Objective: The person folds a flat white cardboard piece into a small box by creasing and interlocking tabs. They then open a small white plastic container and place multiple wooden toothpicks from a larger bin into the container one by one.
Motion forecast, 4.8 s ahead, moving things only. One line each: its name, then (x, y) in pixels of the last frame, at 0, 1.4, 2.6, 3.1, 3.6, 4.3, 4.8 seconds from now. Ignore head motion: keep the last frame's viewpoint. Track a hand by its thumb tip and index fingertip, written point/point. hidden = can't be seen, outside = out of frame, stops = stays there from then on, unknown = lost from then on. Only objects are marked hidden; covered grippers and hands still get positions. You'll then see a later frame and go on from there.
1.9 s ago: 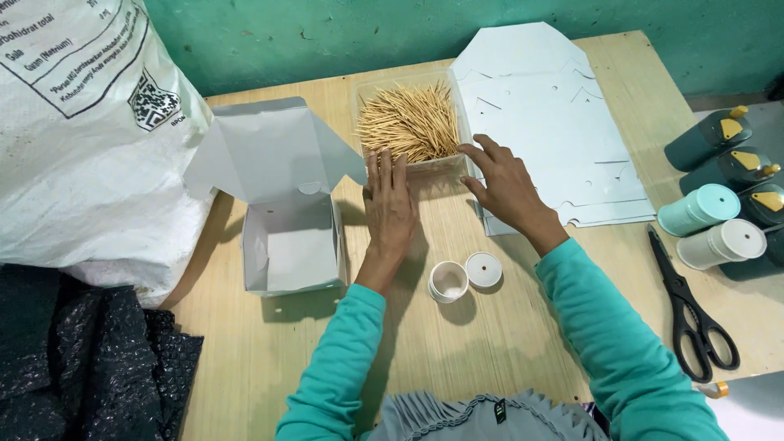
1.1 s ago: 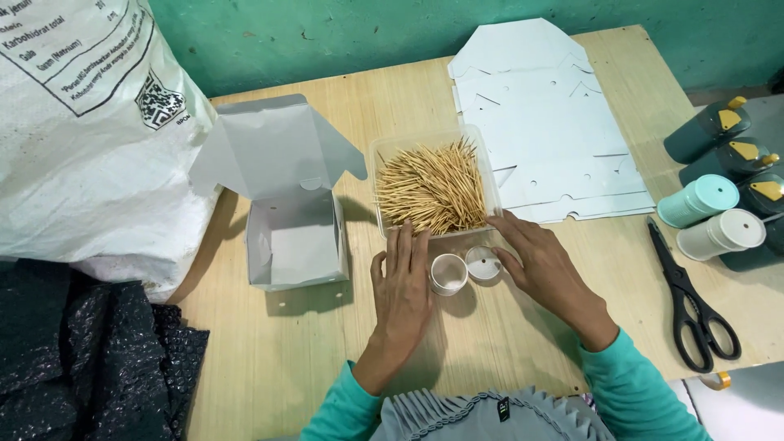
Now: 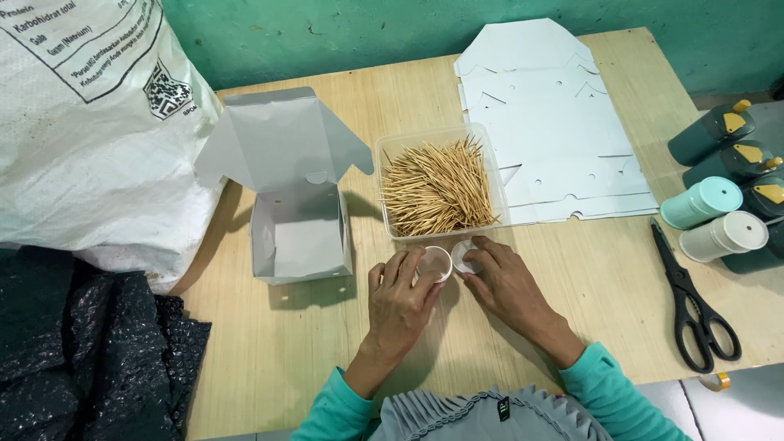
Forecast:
small bunch of wooden toothpicks: hidden hidden (430, 180) (405, 176) (418, 173) (435, 174) (433, 181)
left hand: (441, 283)/(436, 279) (391, 170)/(400, 157) (430, 183)/(432, 175) (406, 184)/(408, 175) (414, 176)/(416, 171) (435, 181)/(435, 175) (436, 183)/(437, 177)
right hand: (462, 273)/(463, 257) (424, 181)/(427, 183) (438, 164)/(435, 164) (429, 182)/(433, 187) (429, 174)/(424, 172) (441, 168)/(437, 159) (467, 190)/(467, 192)

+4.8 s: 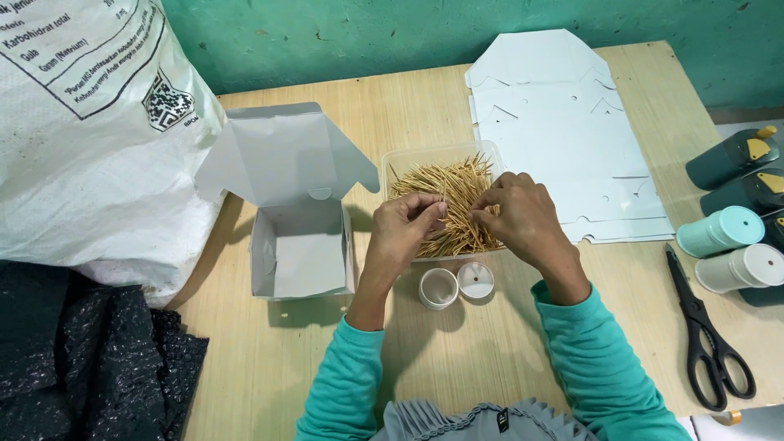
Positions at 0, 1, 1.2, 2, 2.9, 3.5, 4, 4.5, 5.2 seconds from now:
small bunch of wooden toothpicks: (442, 202) (455, 199) (449, 199) (461, 201) (443, 267) (441, 292) (440, 293) stops
single wooden toothpick: hidden hidden hidden hidden hidden (465, 300) (466, 300) (491, 308) (445, 274)
left hand: (446, 205)/(447, 198) (453, 213)/(455, 207) (447, 211)/(449, 205) (461, 217)/(463, 211) (443, 276)/(448, 270) (433, 283)/(437, 273) (433, 277)/(436, 272) (438, 276)/(439, 271) (435, 283)/(437, 273)
right hand: (477, 213)/(477, 213) (473, 179)/(474, 180) (462, 198)/(469, 197) (465, 187)/(467, 184) (446, 263)/(442, 254) (468, 306)/(472, 301) (471, 300)/(479, 304) (502, 319)/(509, 321) (447, 281)/(445, 266)

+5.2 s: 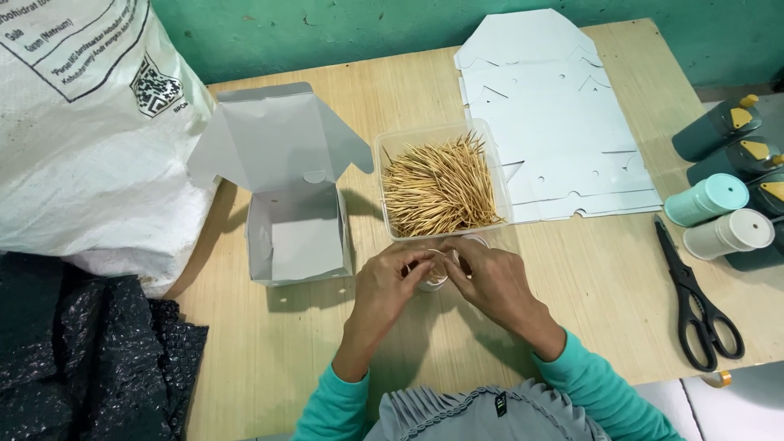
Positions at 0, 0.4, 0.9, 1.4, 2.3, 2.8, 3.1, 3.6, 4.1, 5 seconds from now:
small white plastic container: (431, 269) (446, 265) stops
small bunch of wooden toothpicks: (434, 276) (448, 267) stops
small bunch of wooden toothpicks: hidden hidden hidden (446, 191) (434, 193) (440, 188) (428, 193) (444, 196) (436, 192) (431, 186)
left hand: (431, 262)/(433, 253) (446, 261)/(451, 251) (436, 214)/(439, 209) (438, 197)/(444, 189) (432, 193)/(436, 185) (438, 197)/(442, 187) (430, 195)/(435, 191) (447, 205)/(450, 197) (434, 199)/(440, 200) (431, 186)/(432, 188)
right hand: (443, 260)/(440, 246) (460, 251)/(457, 243) (462, 202)/(471, 201) (455, 178)/(456, 175) (457, 179)/(461, 180) (445, 178)/(442, 171) (449, 200)/(448, 196) (446, 183)/(442, 177) (452, 192)/(456, 188) (436, 195)/(437, 194)

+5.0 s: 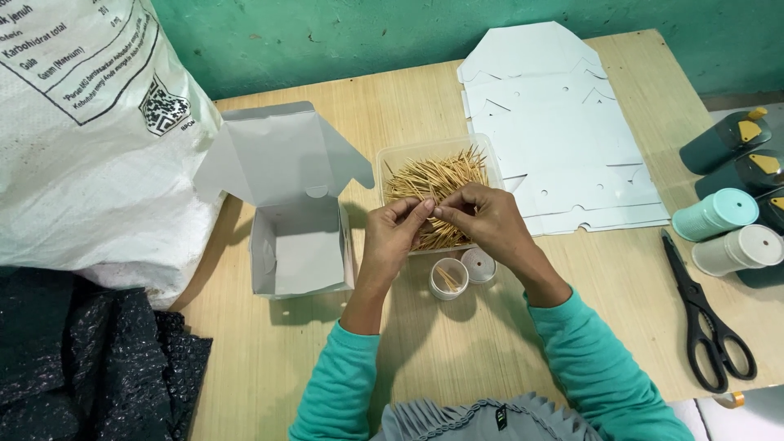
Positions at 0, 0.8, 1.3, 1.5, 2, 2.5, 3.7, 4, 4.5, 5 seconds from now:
small bunch of wooden toothpicks: (432, 201) (440, 216) (443, 239) (451, 264) (447, 272) (450, 278) hidden hidden hidden hidden
small bunch of wooden toothpicks: hidden hidden hidden hidden hidden hidden (425, 221) (430, 220) (449, 222) (429, 210)
left hand: (432, 202)/(434, 203) (450, 220)/(450, 215) (454, 247)/(455, 244) (456, 274)/(455, 270) (438, 275)/(440, 274) (415, 230)/(423, 226) (422, 226)/(425, 223) (428, 223)/(431, 220) (447, 230)/(451, 223) (428, 223)/(431, 219)
right hand: (437, 211)/(438, 209) (442, 213)/(438, 205) (443, 237)/(439, 229) (450, 259)/(451, 257) (449, 268)/(452, 268) (454, 236)/(449, 233) (450, 234)/(451, 231) (449, 215)/(451, 213) (453, 204)/(453, 203) (449, 210)/(449, 205)

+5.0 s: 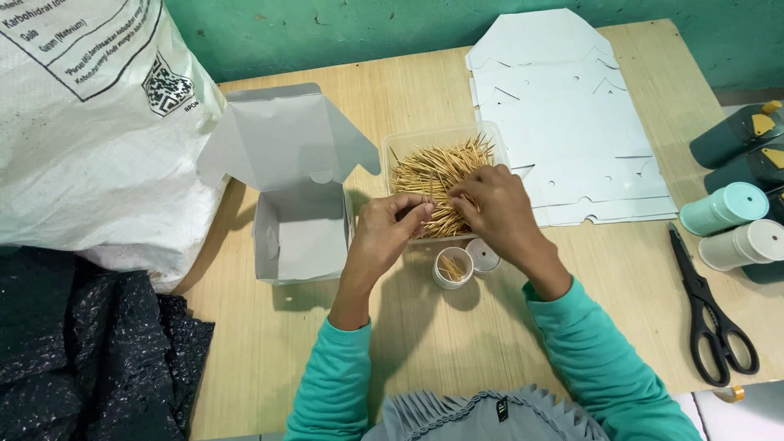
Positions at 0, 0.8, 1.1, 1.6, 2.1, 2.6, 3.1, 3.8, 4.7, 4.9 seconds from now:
small bunch of wooden toothpicks: (432, 196) (451, 203) (437, 196) (439, 197) (452, 205) (455, 211) (456, 248) (454, 263) hidden hidden
left hand: (430, 209)/(434, 205) (449, 213)/(452, 208) (434, 207)/(439, 206) (437, 207)/(440, 207) (448, 212)/(453, 209) (451, 217)/(454, 217) (453, 258)/(451, 260) (431, 238)/(437, 233) (424, 210)/(429, 203) (433, 212)/(435, 207)
right hand: (452, 196)/(452, 191) (461, 182)/(456, 181) (460, 196)/(460, 191) (459, 190)/(461, 190) (471, 179)/(465, 179) (455, 195)/(453, 184) (454, 237)/(454, 234) (454, 235)/(456, 232) (440, 198)/(433, 194) (431, 200)/(422, 191)

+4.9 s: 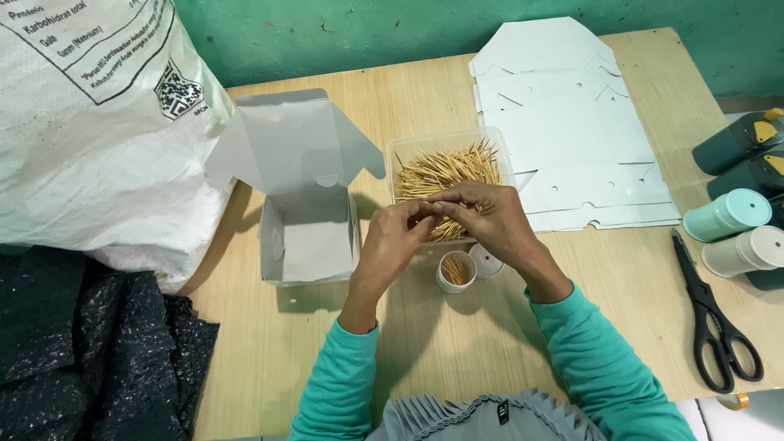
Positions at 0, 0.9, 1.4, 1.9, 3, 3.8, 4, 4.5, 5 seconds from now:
small bunch of wooden toothpicks: (432, 206) (434, 206) (426, 209) (428, 205) (429, 198) (436, 193) (440, 198) (456, 233) (461, 259)
left hand: (438, 217)/(440, 212) (428, 216)/(432, 211) (421, 213)/(425, 209) (427, 212)/(427, 208) (428, 208)/(429, 204) (439, 208)/(438, 204) (441, 213)/(441, 208) (459, 247)/(460, 241) (453, 264)/(458, 260)
right hand: (437, 206)/(427, 196) (437, 192)/(433, 185) (436, 220)/(436, 216) (443, 192)/(436, 188) (434, 211)/(434, 207) (440, 201)/(437, 196) (444, 202)/(442, 192) (454, 224)/(453, 217) (465, 252)/(466, 245)

